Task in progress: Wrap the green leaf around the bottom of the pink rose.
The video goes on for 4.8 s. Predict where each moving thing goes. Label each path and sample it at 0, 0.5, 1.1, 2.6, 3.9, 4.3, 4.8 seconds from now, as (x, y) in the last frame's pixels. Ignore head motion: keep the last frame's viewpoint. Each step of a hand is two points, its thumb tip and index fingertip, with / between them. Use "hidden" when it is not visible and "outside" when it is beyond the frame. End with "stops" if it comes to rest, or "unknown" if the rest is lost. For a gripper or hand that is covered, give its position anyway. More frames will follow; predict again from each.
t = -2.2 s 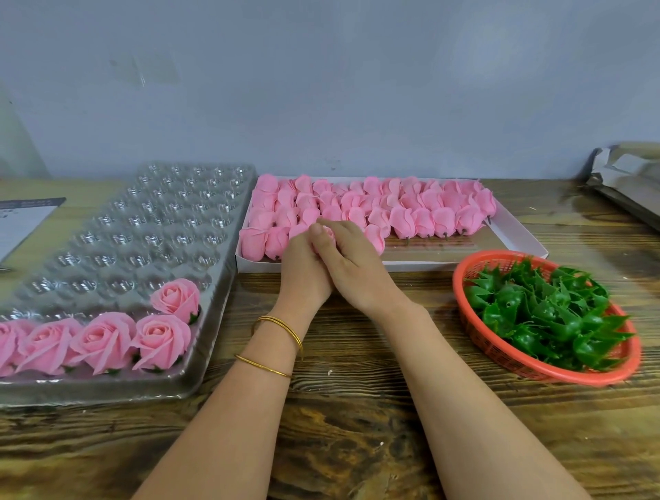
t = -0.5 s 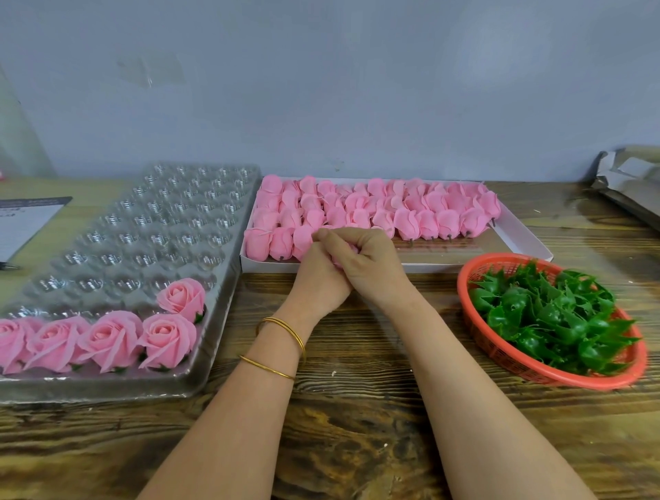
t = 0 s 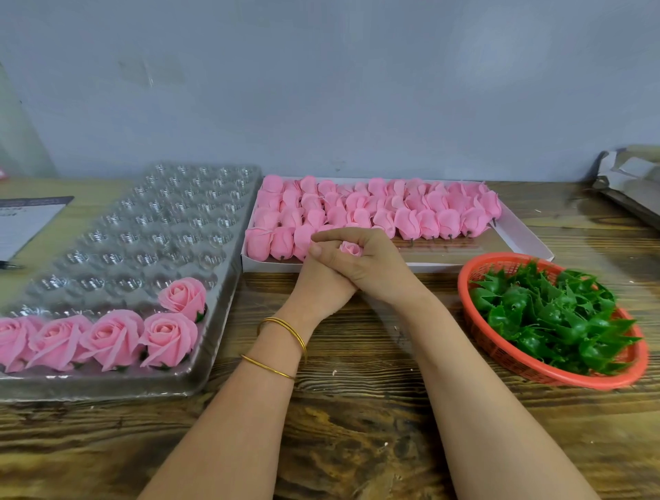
pink rose with green leaf base: (351, 249) (352, 251) (352, 260) (352, 258) (342, 259) (343, 263) (339, 244)
right hand: (309, 250)/(309, 240) (311, 270)/(313, 240) (331, 229)/(328, 239) (333, 230)/(320, 237) (337, 249)/(332, 236) (329, 248)/(326, 240) (316, 256)/(314, 237)

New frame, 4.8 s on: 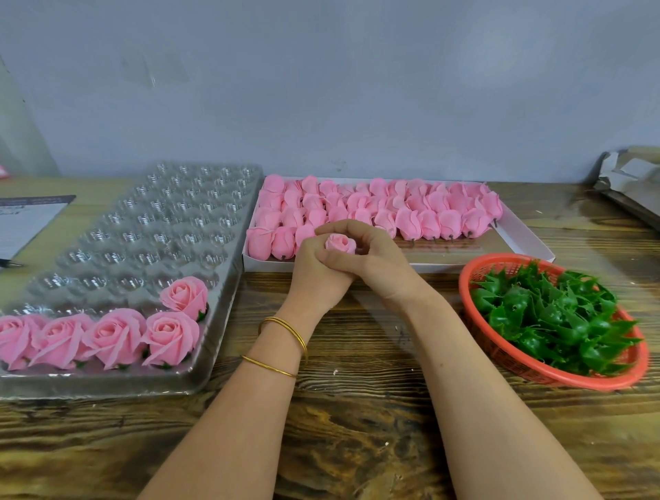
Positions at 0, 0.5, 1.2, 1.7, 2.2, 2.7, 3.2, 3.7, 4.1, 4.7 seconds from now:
pink rose with green leaf base: (340, 244) (347, 252) (349, 259) (338, 242) (341, 247) (348, 258) (338, 240) (346, 251) (354, 262) (356, 267)
left hand: (353, 250)/(367, 253) (373, 264)/(374, 255) (377, 271)/(382, 264) (361, 258)/(372, 258) (370, 260)/(364, 253) (380, 274)/(371, 271) (361, 259)/(374, 260) (376, 267)/(379, 257) (382, 275)/(382, 258) (385, 276)/(388, 256)
right hand: (317, 256)/(316, 237) (346, 233)/(341, 227) (336, 257)/(330, 252) (323, 254)/(314, 232) (345, 232)/(336, 222) (332, 253)/(332, 252) (325, 250)/(315, 227) (348, 239)/(336, 230) (341, 253)/(341, 251) (340, 255)/(340, 249)

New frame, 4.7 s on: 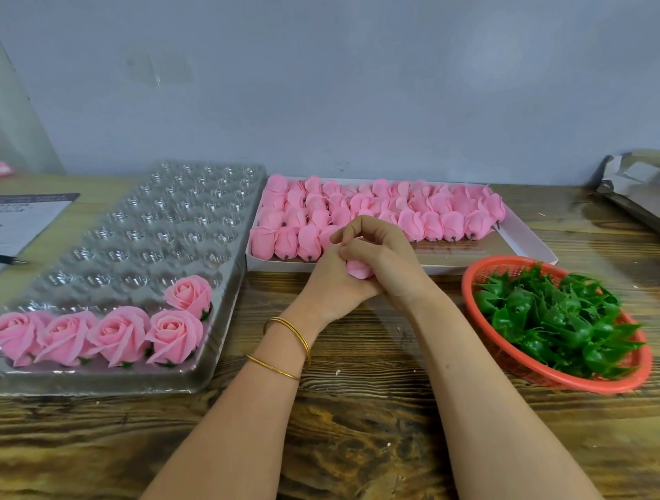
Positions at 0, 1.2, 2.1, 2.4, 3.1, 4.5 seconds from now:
pink rose with green leaf base: (359, 267) (360, 260) (363, 264) (352, 256) (352, 253) (344, 254)
left hand: (387, 277)/(391, 257) (387, 289)/(369, 287) (392, 301)/(370, 288) (388, 285)/(360, 286) (387, 287)/(359, 280) (352, 246)/(349, 241)
right hand: (344, 255)/(344, 250) (351, 235)/(348, 235) (344, 236)/(340, 258) (347, 232)/(327, 245) (357, 245)/(327, 240) (329, 232)/(325, 219)

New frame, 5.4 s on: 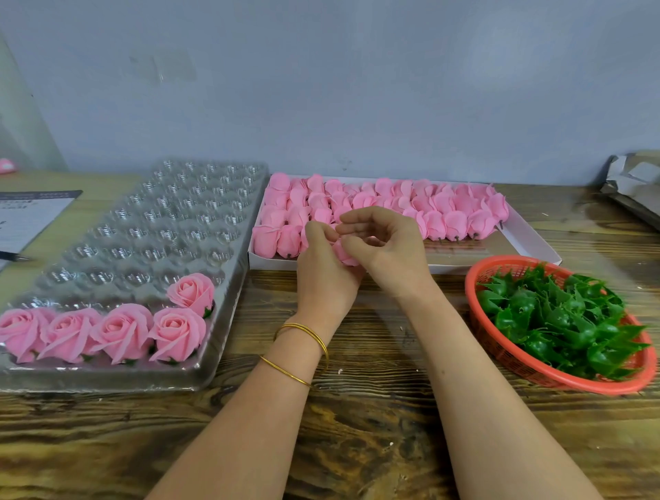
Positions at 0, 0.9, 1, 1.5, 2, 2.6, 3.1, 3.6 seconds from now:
left hand: (363, 247)/(334, 236) (369, 247)/(334, 236) (369, 246)/(333, 235) (360, 242)/(334, 240) (353, 246)/(332, 240) (352, 252)/(340, 250) (359, 250)/(370, 254) (353, 254)/(355, 241)
right hand: (343, 243)/(340, 221) (351, 250)/(342, 228) (352, 250)/(343, 227) (344, 253)/(341, 247) (345, 256)/(337, 248) (349, 240)/(349, 243) (329, 226)/(329, 236) (314, 254)/(316, 231)

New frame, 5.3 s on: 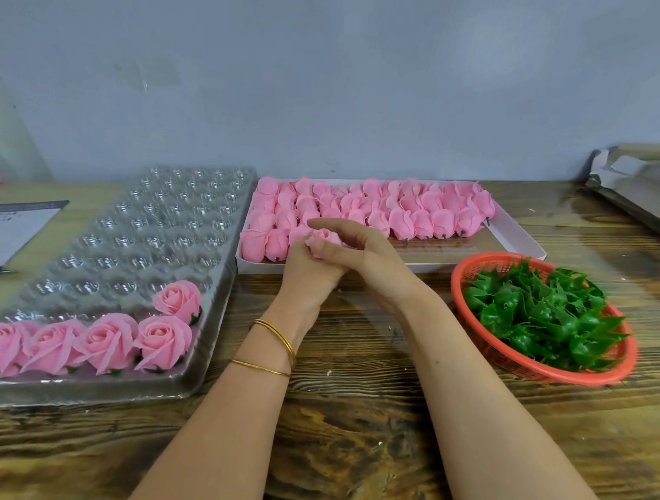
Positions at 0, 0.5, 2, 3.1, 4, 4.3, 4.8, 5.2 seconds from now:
pink rose with green leaf base: (324, 239) (296, 231) (309, 236) (316, 240) (319, 244) (318, 243) (312, 240) (290, 220)
left hand: (361, 251)/(357, 238) (340, 225)/(330, 221) (352, 243)/(337, 250) (337, 224)/(334, 206) (334, 234)/(335, 229) (331, 232)/(332, 223) (324, 228)/(327, 222) (307, 207)/(314, 213)
right hand: (311, 242)/(308, 223) (333, 245)/(315, 240) (322, 263)/(306, 248) (328, 255)/(322, 244) (333, 256)/(331, 226) (332, 254)/(331, 228) (325, 252)/(332, 221) (347, 246)/(348, 224)

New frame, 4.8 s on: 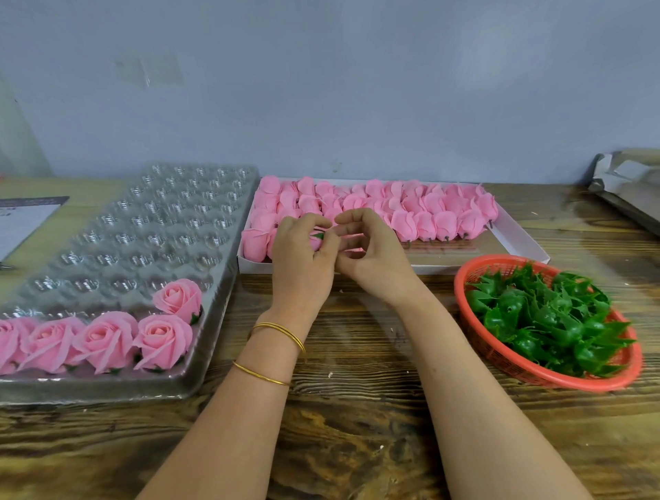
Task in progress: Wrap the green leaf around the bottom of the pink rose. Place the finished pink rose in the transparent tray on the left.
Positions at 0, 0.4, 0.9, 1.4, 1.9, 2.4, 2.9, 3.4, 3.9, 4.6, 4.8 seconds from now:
pink rose with green leaf base: (315, 240) (294, 220) (142, 209) (100, 264) (128, 288) (141, 299) hidden hidden hidden (132, 301) (132, 301)
left hand: (327, 228)/(330, 222) (310, 206)/(317, 212) (180, 203)/(182, 205) (140, 283)/(113, 282) (151, 299)/(144, 290) (163, 313)/(149, 297) (173, 307)/(164, 294) (166, 309)/(167, 295) (173, 315)/(171, 294) (136, 284)/(154, 269) (172, 228)/(168, 219)
right hand: (328, 252)/(335, 221) (350, 246)/(351, 224) (357, 246)/(355, 228) (359, 244)/(358, 227) (361, 245)/(358, 227) (363, 247)/(358, 229) (365, 250)/(358, 231) (367, 251)/(358, 232) (369, 253)/(359, 233) (375, 251)/(365, 230) (384, 245)/(376, 224)

